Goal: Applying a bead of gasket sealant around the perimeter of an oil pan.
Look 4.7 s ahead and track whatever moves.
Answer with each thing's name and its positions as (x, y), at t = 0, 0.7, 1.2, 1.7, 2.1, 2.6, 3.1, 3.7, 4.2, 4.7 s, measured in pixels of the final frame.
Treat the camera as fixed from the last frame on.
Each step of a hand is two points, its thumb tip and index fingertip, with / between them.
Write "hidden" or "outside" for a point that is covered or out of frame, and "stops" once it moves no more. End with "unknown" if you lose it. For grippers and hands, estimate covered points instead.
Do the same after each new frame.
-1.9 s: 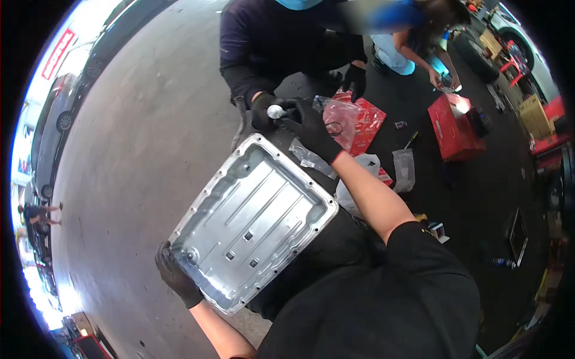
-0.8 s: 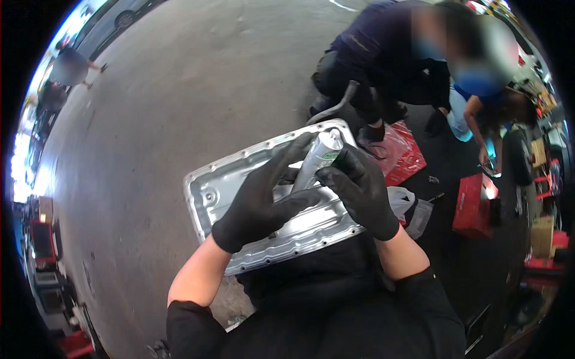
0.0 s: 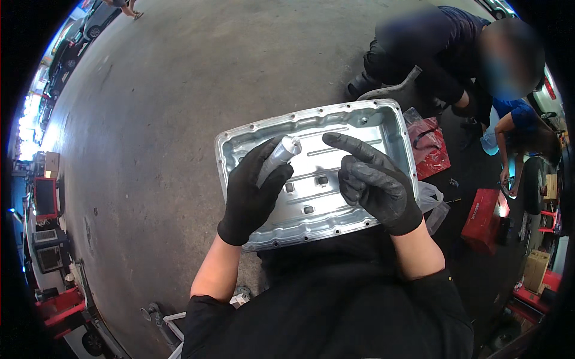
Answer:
silver gasket sealant tube: (279, 159) (270, 155) (289, 153) (310, 154) (328, 155) (355, 158) (361, 164) (358, 164) stops
left hand: (286, 170)/(279, 140) (281, 161)/(271, 141) (301, 159)/(290, 138) (317, 163)/(310, 145) (334, 166)/(327, 147) (357, 166)/(354, 145) (366, 178)/(367, 149) (359, 177)/(362, 149) (358, 178)/(358, 153) (359, 178)/(355, 156)
right hand: (365, 163)/(329, 140) (408, 155)/(403, 138) (392, 159)/(388, 149) (395, 159)/(389, 153) (430, 157)/(424, 138) (448, 174)/(436, 146) (422, 196)/(419, 183) (413, 195)/(409, 181) (408, 195)/(403, 182) (397, 198)/(393, 185)

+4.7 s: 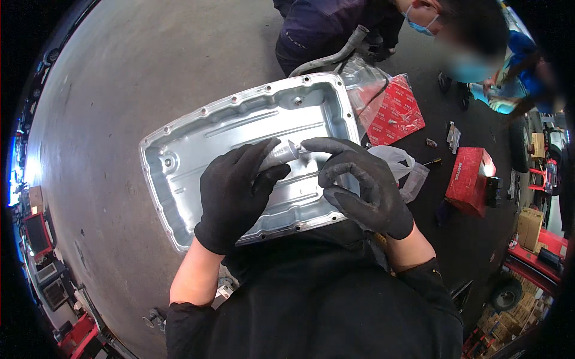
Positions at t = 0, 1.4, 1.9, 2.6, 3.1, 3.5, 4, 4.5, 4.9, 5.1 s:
silver metal oil pan: (253, 162) (259, 163) (255, 171) (299, 138) (309, 150) (301, 152) (294, 155) stops
silver gasket sealant tube: (277, 155) (255, 167) (147, 106) (201, 182) (226, 221) (199, 192) (187, 145) stops
left hand: (283, 170)/(274, 144) (261, 180)/(253, 158) (131, 95)/(146, 86) (189, 186)/(203, 164) (216, 235)/(228, 197) (192, 196)/(205, 172) (197, 147)/(187, 132) (202, 150)/(188, 135) stops
right hand: (332, 193)/(325, 177) (352, 120)/(350, 86) (390, 165)/(388, 138) (335, 26)/(324, 16) (309, 37)/(292, 19) (249, 90)/(221, 67) (243, 97)/(215, 71) (246, 103)/(214, 79) (245, 96)/(216, 77) (242, 96)/(217, 78)

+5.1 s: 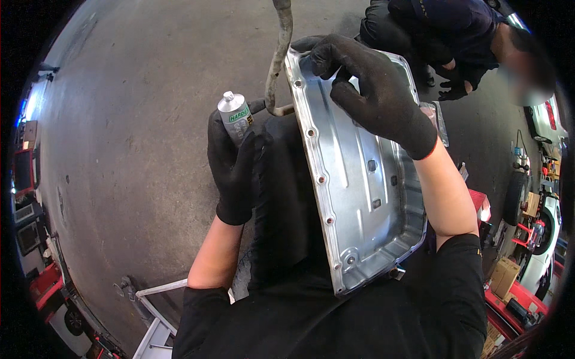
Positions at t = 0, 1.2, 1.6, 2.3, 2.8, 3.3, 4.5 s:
silver gasket sealant tube: (236, 118) (237, 118) (236, 117) (236, 117) (278, 125) (282, 127) (259, 130)
left hand: (251, 133)/(236, 106) (248, 130)/(238, 105) (250, 128)/(240, 102) (246, 128)/(236, 105) (289, 135)/(280, 114) (293, 137)/(281, 113) (268, 140)/(259, 123)
right hand: (337, 85)/(317, 52) (328, 78)/(304, 50) (340, 101)/(309, 77) (344, 107)/(314, 85) (374, 138)/(348, 108) (368, 145)/(344, 117) (330, 98)/(312, 75)

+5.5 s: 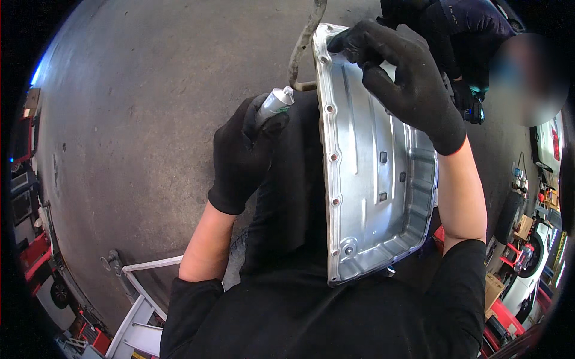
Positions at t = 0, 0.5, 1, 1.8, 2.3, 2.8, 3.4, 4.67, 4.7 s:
silver gasket sealant tube: (272, 107) (273, 108) (274, 108) (275, 109) (272, 106) (281, 120) (294, 129) stops
left hand: (280, 118)/(274, 99) (282, 119)/(274, 101) (283, 121)/(276, 101) (281, 122)/(276, 102) (276, 120)/(274, 104) (289, 128)/(293, 105) (316, 154)/(306, 110) (318, 151)/(305, 111) (315, 149)/(304, 111)
right hand: (371, 65)/(347, 28) (370, 74)/(342, 51) (365, 83)/(341, 49) (367, 80)/(344, 41) (370, 84)/(345, 53) (371, 92)/(353, 69) (364, 106)/(347, 86) (366, 106)/(344, 80) (365, 110)/(342, 85)

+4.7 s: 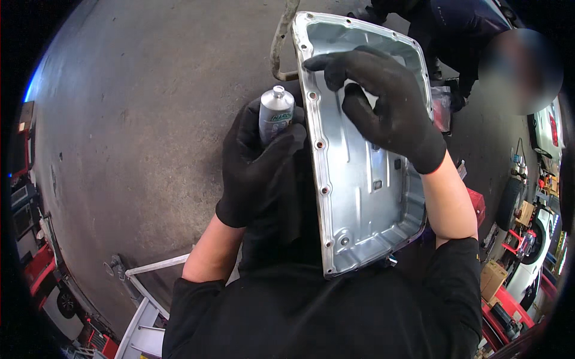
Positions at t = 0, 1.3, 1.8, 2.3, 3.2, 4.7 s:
silver gasket sealant tube: (275, 116) (289, 115) (277, 117) stops
left hand: (300, 138)/(287, 99) (294, 129)/(289, 106) (281, 133)/(278, 110) (279, 131)/(277, 109) (283, 133)/(278, 109) (287, 132)/(284, 112)
right hand: (351, 94)/(324, 69) (376, 129)/(361, 114) (356, 61)/(338, 37) (345, 59)/(325, 24) (354, 95)/(329, 69) (361, 126)/(334, 109)

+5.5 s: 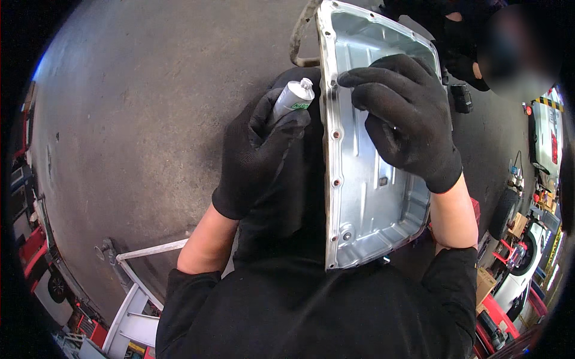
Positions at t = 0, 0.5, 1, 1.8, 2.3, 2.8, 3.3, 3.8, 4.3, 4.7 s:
silver gasket sealant tube: (291, 101) (292, 102) (293, 102) (292, 102) (289, 103) (299, 127) (305, 130) (297, 122) (297, 130) (292, 128)
left hand: (298, 118)/(295, 95) (299, 119)/(296, 98) (301, 119)/(298, 98) (299, 120)/(296, 97) (295, 123)/(294, 99) (302, 143)/(300, 118) (308, 147)/(304, 122) (303, 140)/(301, 118) (300, 149)/(303, 123) (294, 145)/(299, 119)
right hand: (375, 111)/(362, 102) (367, 124)/(355, 119) (362, 125)/(358, 120) (363, 108)/(363, 110) (361, 131)/(357, 126) (389, 140)/(377, 122) (389, 150)/(364, 116) (388, 146)/(367, 122) (378, 128)/(358, 92) (371, 137)/(344, 100)

